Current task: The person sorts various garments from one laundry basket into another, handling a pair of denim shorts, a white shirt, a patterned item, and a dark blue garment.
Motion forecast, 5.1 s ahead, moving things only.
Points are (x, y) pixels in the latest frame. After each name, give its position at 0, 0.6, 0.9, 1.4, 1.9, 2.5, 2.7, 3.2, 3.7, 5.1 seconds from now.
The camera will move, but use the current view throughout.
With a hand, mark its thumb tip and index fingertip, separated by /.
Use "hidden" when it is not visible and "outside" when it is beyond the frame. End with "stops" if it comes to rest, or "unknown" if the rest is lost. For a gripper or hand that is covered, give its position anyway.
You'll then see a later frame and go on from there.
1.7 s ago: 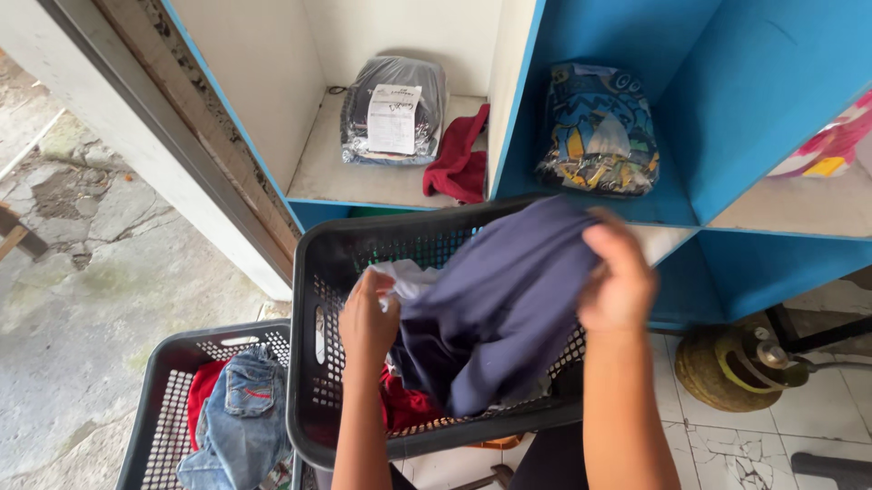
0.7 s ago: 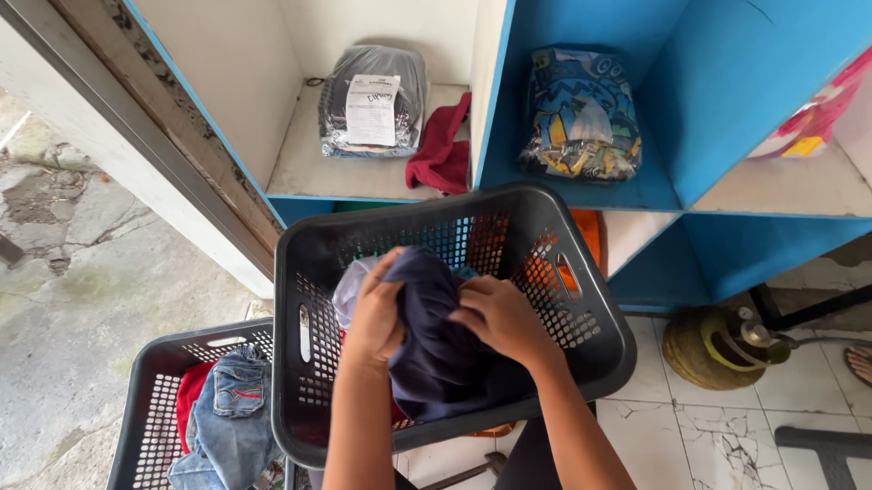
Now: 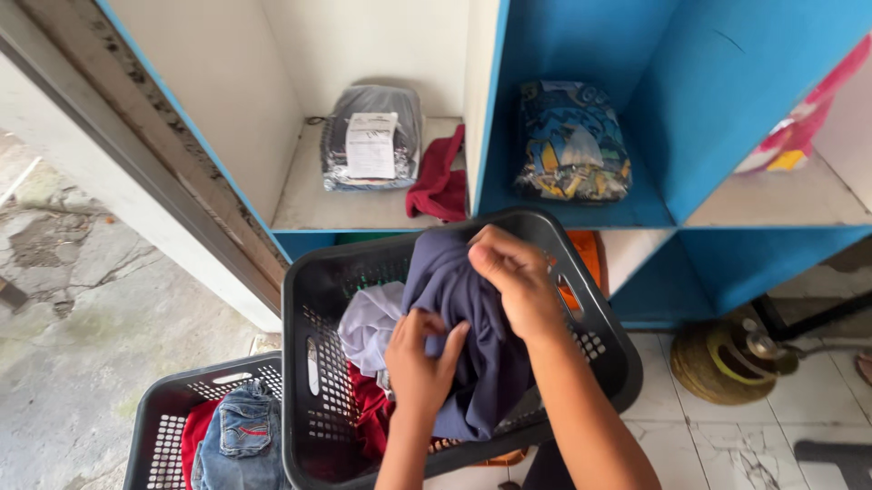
dark blue garment: (466, 331) (440, 323) (431, 350) (431, 362) (435, 362) (448, 297) (482, 291) (420, 343) (439, 318) (462, 336)
black plastic laundry basket: (452, 351) (452, 351) (452, 351) (451, 347) (465, 369) stops
left hand: (456, 325)/(433, 330) (350, 308)/(366, 294) (364, 313)/(386, 298) (364, 316)/(384, 300) (382, 272)/(408, 270) (352, 249)/(372, 255) (400, 264)/(387, 261) (389, 255)/(399, 247) (372, 263)/(329, 244) (404, 247)/(396, 255)
right hand: (474, 252)/(481, 270) (527, 227)/(537, 235) (446, 429)/(446, 393) (468, 463)/(470, 453) (474, 414)/(474, 389) (534, 165)/(529, 165) (543, 134)/(531, 137) (425, 298)/(424, 272) (508, 209)/(490, 217) (495, 256)/(483, 241)

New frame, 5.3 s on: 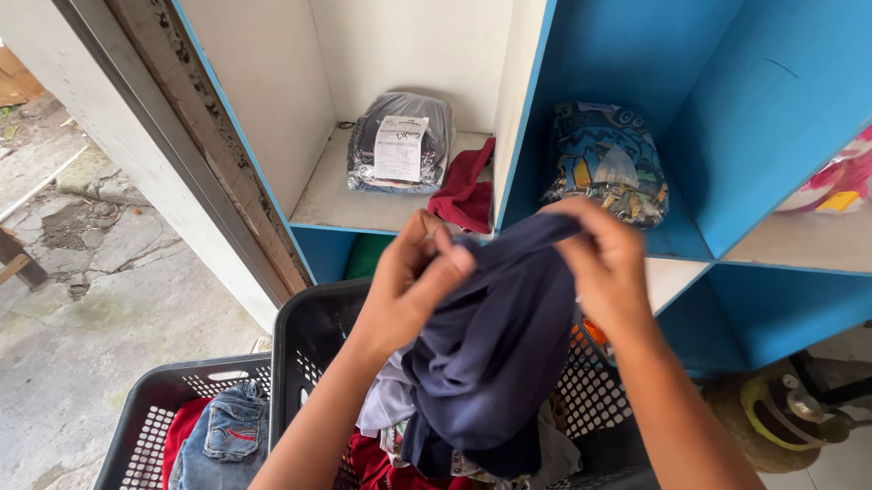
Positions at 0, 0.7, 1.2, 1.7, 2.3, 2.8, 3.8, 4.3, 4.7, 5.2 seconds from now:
dark blue garment: (490, 347) (456, 341) (462, 310) (514, 359) (480, 349) (461, 372) (486, 363) (485, 382) (444, 378) (448, 382)
left hand: (467, 273)/(443, 258) (429, 235)/(451, 234) (365, 253)/(325, 220) (495, 348)/(470, 325) (396, 274)/(419, 280) (407, 274)/(417, 289) (469, 320)/(446, 300) (457, 308)/(436, 326) (389, 262)/(415, 273) (397, 268)/(436, 283)
right hand: (554, 232)/(545, 219) (469, 323)/(488, 304) (575, 248)/(552, 248) (581, 234)/(555, 233) (582, 254)/(573, 251) (496, 308)/(496, 300) (548, 280)/(533, 281) (535, 288)/(537, 281) (474, 380)/(466, 360) (460, 352)/(469, 334)

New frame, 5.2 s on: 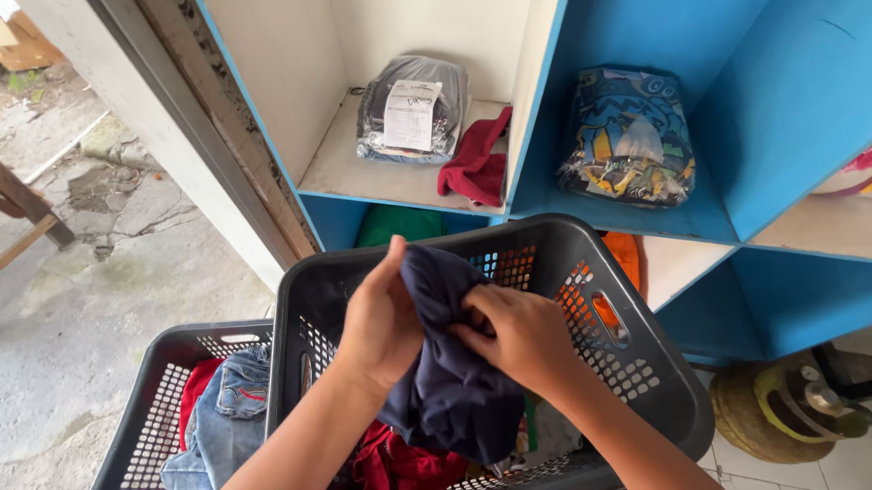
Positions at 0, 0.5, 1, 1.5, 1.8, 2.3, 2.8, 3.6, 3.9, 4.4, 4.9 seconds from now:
dark blue garment: (450, 361) (487, 340) (499, 359) (448, 341) (454, 321) (455, 363) (486, 343) (461, 353) (459, 351) (487, 362) (481, 371)
left hand: (398, 244)/(439, 259) (408, 270)/(423, 283) (513, 350)/(485, 327) (406, 254)/(425, 280) (309, 229)/(321, 257) (366, 279)/(379, 310) (409, 326)/(400, 349) (392, 280)/(417, 283) (403, 278)/(430, 279) (458, 327)/(449, 300) (470, 335)/(471, 326)
right hand: (464, 330)/(474, 312) (564, 263)/(541, 259) (545, 279)/(519, 266) (478, 353)/(477, 302) (566, 281)/(562, 261) (492, 311)/(486, 291) (564, 248)/(550, 243) (497, 308)/(514, 287) (468, 335)/(473, 303) (533, 298)/(520, 294) (510, 336)/(517, 330)

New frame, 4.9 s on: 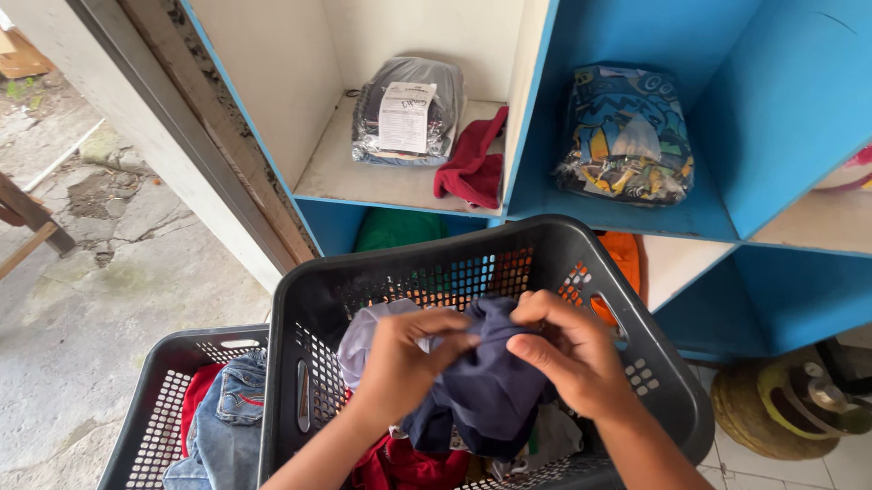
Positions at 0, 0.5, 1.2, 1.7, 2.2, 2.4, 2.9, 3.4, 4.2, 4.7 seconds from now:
dark blue garment: (484, 378) (487, 366) (480, 360) (497, 377) (474, 371) (477, 378) (508, 379) (496, 373) (488, 363) (492, 370)
left hand: (473, 342)/(474, 333) (440, 291)/(455, 301) (428, 293)/(442, 298) (487, 347)/(467, 337) (422, 293)/(441, 307) (442, 303)/(453, 329) (490, 342)/(468, 329) (481, 376)/(449, 356) (435, 287)/(452, 301) (446, 301)/(468, 308)
right hand: (513, 344)/(520, 338) (539, 320)/(540, 309) (517, 314)/(529, 310) (526, 338)/(530, 320) (512, 328)/(510, 316) (497, 346)/(507, 328) (558, 311)/(553, 331) (564, 289)/(567, 290) (543, 313)/(539, 307) (509, 341)/(518, 311)

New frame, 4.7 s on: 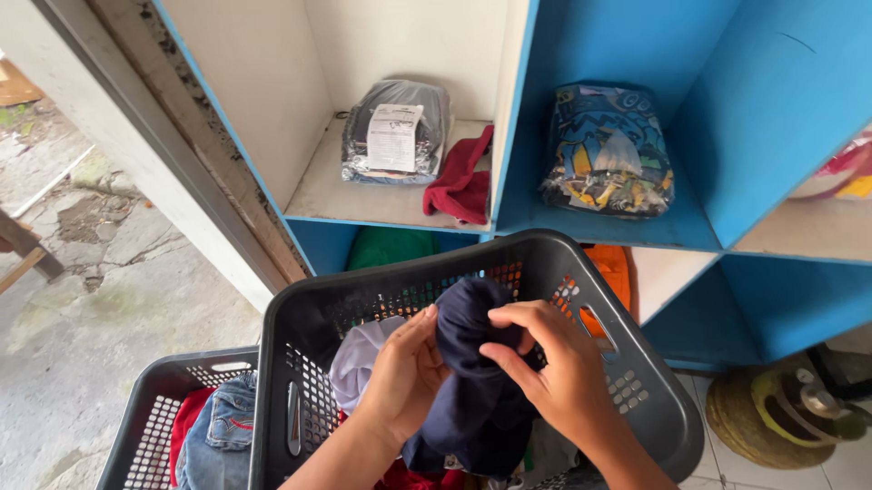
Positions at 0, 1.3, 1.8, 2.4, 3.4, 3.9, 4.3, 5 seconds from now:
dark blue garment: (474, 378) (483, 397) (464, 388) (456, 398) (331, 301) (407, 359) (522, 334) (443, 330)
left hand: (428, 312)/(450, 318) (483, 374)/(463, 347) (428, 320)/(428, 337) (438, 336)/(441, 352) (245, 286)/(263, 250) (292, 328)/(270, 283) (472, 318)/(457, 279) (304, 227)/(319, 199)
right hand: (489, 349)/(497, 319) (529, 337)/(523, 337) (506, 328)/(506, 311) (499, 350)/(500, 335) (459, 376)/(463, 342) (493, 335)/(492, 322) (546, 240)/(546, 193) (534, 281)/(535, 261)

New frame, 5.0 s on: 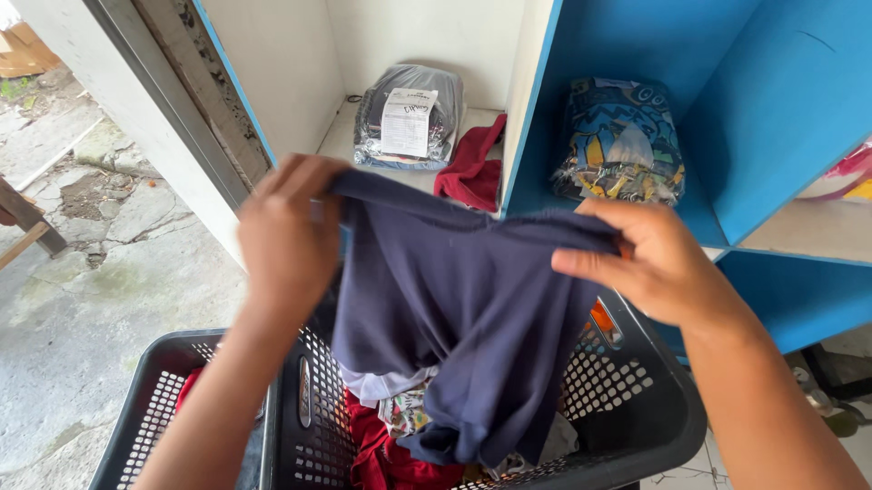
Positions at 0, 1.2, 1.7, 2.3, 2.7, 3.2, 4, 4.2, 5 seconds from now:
dark blue garment: (463, 306) (463, 235) (468, 293) (403, 235) (324, 250) (426, 339) (483, 274) (424, 295) (482, 307)
left hand: (329, 200)/(346, 172) (277, 195)/(286, 202) (300, 303)/(292, 284) (297, 130)/(314, 124) (212, 80)/(237, 96) (397, 259)/(369, 235) (405, 233)/(431, 237) (366, 186)/(404, 195) (436, 274)/(396, 238)
right hand: (555, 262)/(556, 242) (698, 88)/(728, 57) (731, 86)/(770, 68) (517, 234)/(570, 154) (432, 347)/(465, 244) (507, 282)/(496, 258) (571, 147)/(574, 101) (488, 306)/(482, 223) (536, 187)/(537, 210)

